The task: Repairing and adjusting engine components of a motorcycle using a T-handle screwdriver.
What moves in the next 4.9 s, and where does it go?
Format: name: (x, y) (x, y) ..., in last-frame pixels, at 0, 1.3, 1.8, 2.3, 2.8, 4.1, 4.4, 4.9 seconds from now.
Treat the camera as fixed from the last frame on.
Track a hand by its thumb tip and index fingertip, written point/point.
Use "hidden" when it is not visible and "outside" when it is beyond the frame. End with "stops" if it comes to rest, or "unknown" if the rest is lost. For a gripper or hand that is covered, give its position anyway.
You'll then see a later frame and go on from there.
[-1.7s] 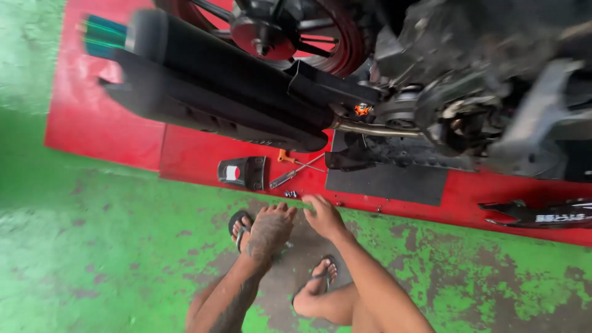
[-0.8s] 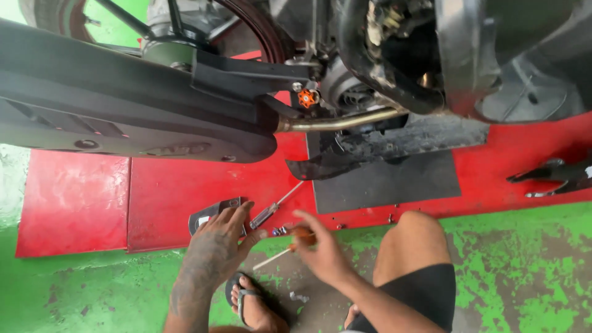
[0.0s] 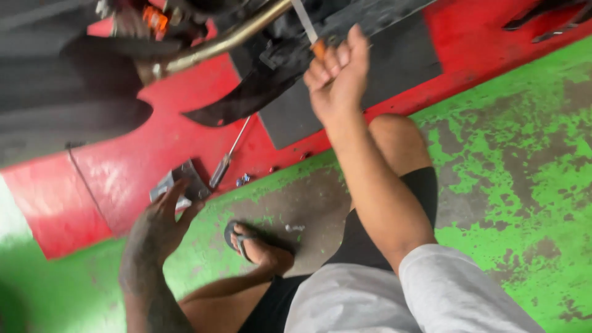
orange T-handle screwdriver: (317, 44) hidden (291, 45) (290, 55) (305, 35) (280, 47) (289, 44) (290, 40)
left hand: (201, 203)/(188, 181) (182, 201)/(169, 176) (194, 197)/(181, 171) (239, 185)/(225, 163) (261, 207)/(264, 183) (257, 222)/(261, 185) (259, 224)/(264, 180) (264, 221)/(271, 177)

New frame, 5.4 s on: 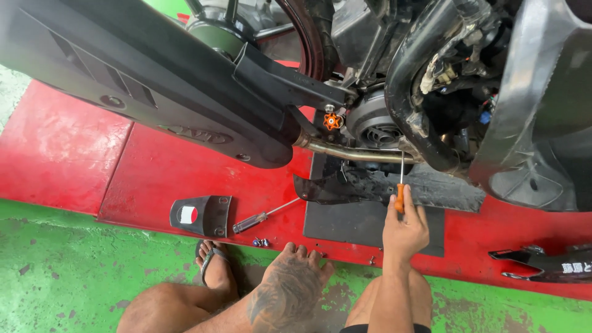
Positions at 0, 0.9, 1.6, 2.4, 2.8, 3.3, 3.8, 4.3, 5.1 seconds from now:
orange T-handle screwdriver: (401, 189) (402, 189) (407, 191) (405, 189) (402, 187) (395, 189) (400, 188) (400, 187) (374, 188)
left hand: (314, 299)/(327, 263) (318, 297)/(325, 262) (313, 294)/(321, 263) (310, 290)/(321, 263) (313, 295)/(319, 264) (306, 297)/(317, 267) (306, 296)/(319, 267) (308, 291)/(317, 270) (303, 295)/(317, 267)
right hand: (398, 198)/(410, 189) (399, 209)/(414, 191) (397, 205)/(413, 198) (404, 206)/(442, 214) (393, 205)/(397, 193) (393, 204)/(403, 187) (393, 203)/(411, 190) (403, 210)/(382, 190) (382, 197)/(368, 185)

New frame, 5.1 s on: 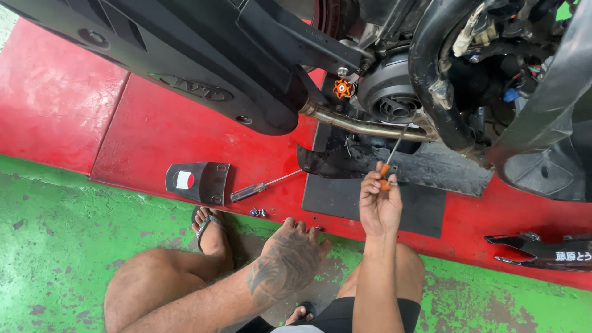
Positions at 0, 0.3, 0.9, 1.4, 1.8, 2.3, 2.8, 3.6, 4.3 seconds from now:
orange T-handle screwdriver: (386, 166) (398, 167) (404, 167) (406, 165) (426, 164) (424, 166) (419, 170) (410, 171) (421, 169)
left hand: (306, 268)/(321, 242) (309, 263)/(323, 239) (311, 281)/(318, 244) (312, 282)/(320, 242) (306, 268)/(323, 240) (410, 185)/(402, 178) (427, 150)/(424, 163) (421, 150)/(425, 159) (427, 153)/(425, 159)
right hand: (394, 176)/(380, 163) (405, 177)/(394, 164) (417, 180)/(400, 162) (419, 178)/(401, 161) (433, 174)/(436, 162) (414, 175)/(431, 163) (436, 202)/(450, 198) (409, 192)/(419, 174) (420, 190)/(407, 177)

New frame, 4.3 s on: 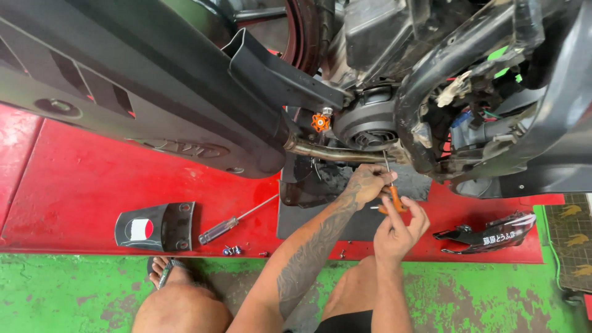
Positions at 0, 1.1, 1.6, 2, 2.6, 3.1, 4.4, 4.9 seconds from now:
orange T-handle screwdriver: (393, 190) (390, 189) (387, 193) (389, 191) (381, 193) (368, 206) (281, 245) (272, 236)
left hand: (395, 173)/(392, 178) (393, 169)/(391, 174) (389, 171)/(389, 177) (392, 168)/(396, 172) (385, 173)/(385, 173) (375, 193)/(380, 193) (313, 278)/(309, 262) (301, 268)/(302, 244)
right hand: (396, 210)/(384, 199) (394, 209)/(385, 201) (415, 211)/(413, 200) (417, 212)/(405, 208) (425, 241)/(426, 235) (416, 228)/(416, 217) (346, 209)/(347, 197) (375, 143)/(379, 144)

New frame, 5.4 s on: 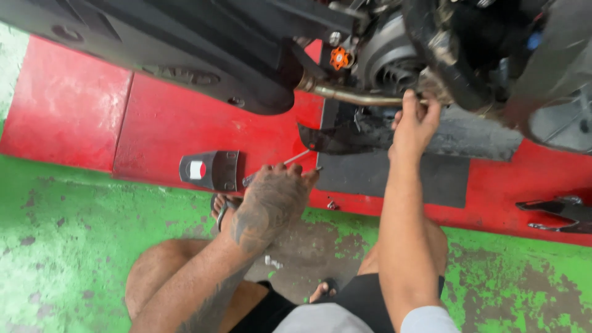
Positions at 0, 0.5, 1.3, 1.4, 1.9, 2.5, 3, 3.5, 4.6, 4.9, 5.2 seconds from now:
orange T-handle screwdriver: (313, 171) (296, 178) (495, 168) (490, 140) (484, 102) (486, 96) (479, 90) (494, 95) (477, 101) (478, 96) (486, 99)
left hand: (301, 198)/(306, 178) (264, 170)/(269, 163) (297, 175)/(293, 158) (297, 172)/(295, 159) (297, 177)/(294, 153) (296, 175)/(295, 150) (303, 175)/(301, 154) (443, 140)/(445, 101) (487, 81)/(491, 82) (480, 84)/(494, 70) (478, 89)/(473, 98)
right hand: (409, 92)/(421, 93) (277, 197)/(278, 182) (520, 204)/(543, 193) (518, 177)/(540, 161) (521, 137)/(520, 124) (513, 139)/(490, 119) (464, 110)/(467, 92) (489, 117)/(466, 109) unknown

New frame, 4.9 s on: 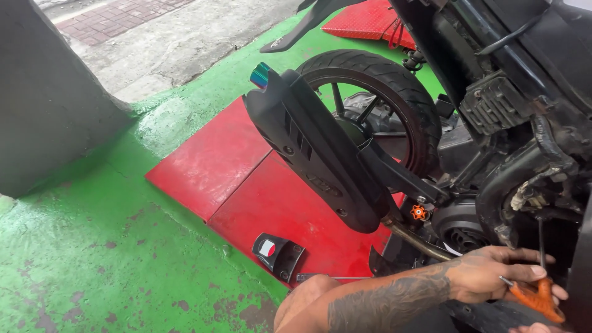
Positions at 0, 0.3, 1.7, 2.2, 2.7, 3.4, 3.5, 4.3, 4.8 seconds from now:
orange T-handle screwdriver: (543, 283) (549, 285) (556, 293) (550, 288) (544, 285) (545, 285) (544, 285) (547, 292) (547, 286)
left hand: (543, 271)/(556, 266) (540, 272)/(537, 280) (549, 280)/(552, 285) (536, 277)/(539, 271) (536, 279)/(545, 277) (546, 275)/(555, 273) (544, 275)/(555, 274) (540, 277)/(556, 272) (560, 272)/(543, 285)

